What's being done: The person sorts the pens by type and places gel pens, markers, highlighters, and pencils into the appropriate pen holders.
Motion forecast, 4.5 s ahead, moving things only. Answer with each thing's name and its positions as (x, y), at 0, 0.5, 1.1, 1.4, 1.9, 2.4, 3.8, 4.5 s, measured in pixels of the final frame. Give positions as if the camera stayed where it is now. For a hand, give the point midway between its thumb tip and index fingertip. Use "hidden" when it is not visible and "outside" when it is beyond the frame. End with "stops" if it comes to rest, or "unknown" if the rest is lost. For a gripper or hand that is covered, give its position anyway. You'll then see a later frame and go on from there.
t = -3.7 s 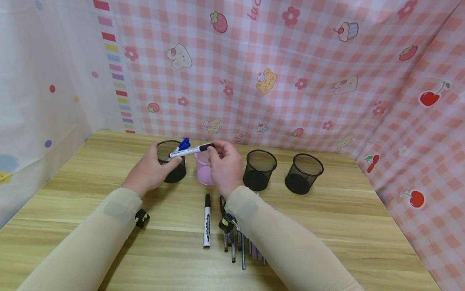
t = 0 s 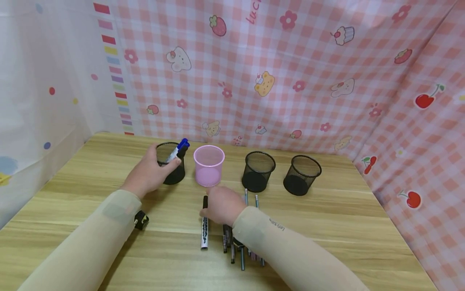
white marker with black cap: (205, 222) (204, 223) (204, 224) (203, 224) (204, 227) (205, 227) (201, 217) (199, 206)
right hand: (205, 207) (205, 212) (204, 213) (203, 213) (203, 214) (203, 209) (202, 193) (203, 183)

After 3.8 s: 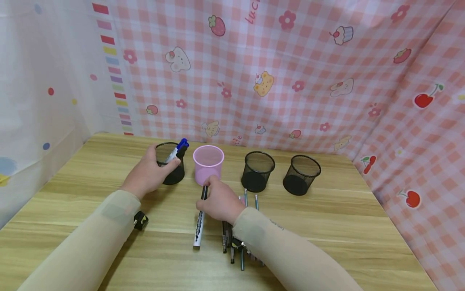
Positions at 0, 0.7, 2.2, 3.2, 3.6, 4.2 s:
white marker with black cap: (201, 217) (199, 206) (199, 180) (203, 161) (203, 156) (201, 152)
right hand: (202, 193) (202, 183) (211, 162) (219, 150) (220, 148) (217, 145)

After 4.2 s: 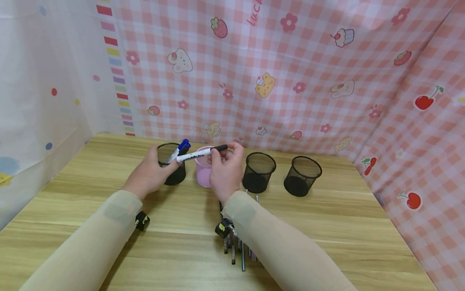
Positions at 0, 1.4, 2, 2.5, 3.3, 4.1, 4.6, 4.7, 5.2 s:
white marker with black cap: (203, 153) (193, 151) (186, 152) (181, 155) stops
right hand: (219, 146) (209, 143) (201, 145) (198, 145) (201, 147) (228, 156) (252, 169) (254, 170) (260, 180)

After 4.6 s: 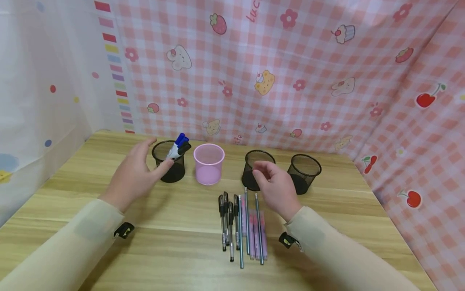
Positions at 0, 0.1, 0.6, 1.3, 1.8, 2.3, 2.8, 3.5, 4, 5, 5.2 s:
pink highlighter: (264, 237) (264, 237) (264, 237) (264, 237) (264, 237) (266, 238) (268, 238) (272, 238) (273, 239) (256, 205) (254, 199)
left hand: (167, 148) (170, 150) (191, 163) (208, 168) (211, 160) (215, 151) stops
right hand: (251, 167) (254, 168) (259, 178) (260, 200) (260, 215) (260, 217) (260, 217) (261, 218) (262, 218) (257, 187) (255, 182)

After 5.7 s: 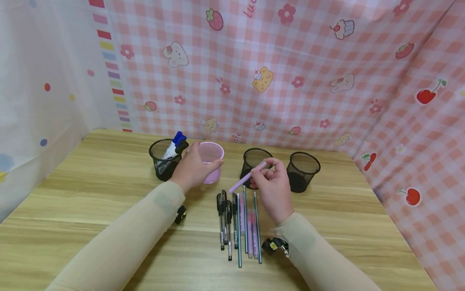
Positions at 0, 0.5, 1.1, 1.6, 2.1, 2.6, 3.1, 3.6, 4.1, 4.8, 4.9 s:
pink highlighter: (248, 177) (242, 158) (234, 150) (228, 152) (224, 153) (222, 155) (221, 156) (210, 158) stops
right hand: (255, 165) (254, 152) (245, 146) (239, 148) (235, 149) (232, 150) (231, 150) (229, 151) (236, 152) (243, 178) (244, 185)

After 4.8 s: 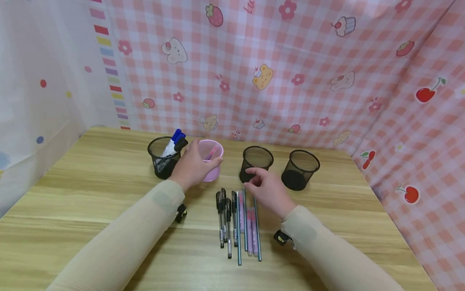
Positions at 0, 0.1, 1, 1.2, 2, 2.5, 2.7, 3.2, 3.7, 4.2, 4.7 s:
pink highlighter: (254, 233) (254, 233) (254, 233) (254, 234) (261, 235) (262, 235) (261, 230) (261, 226) (257, 220) (252, 210) (247, 197)
blue-green striped pencil: (257, 226) (257, 226) (258, 226) (258, 225) (266, 228) stops
right hand: (243, 176) (243, 183) (249, 216) (249, 216) (251, 218) (251, 214) (251, 210) (250, 206) (249, 198) (250, 189) (250, 180)

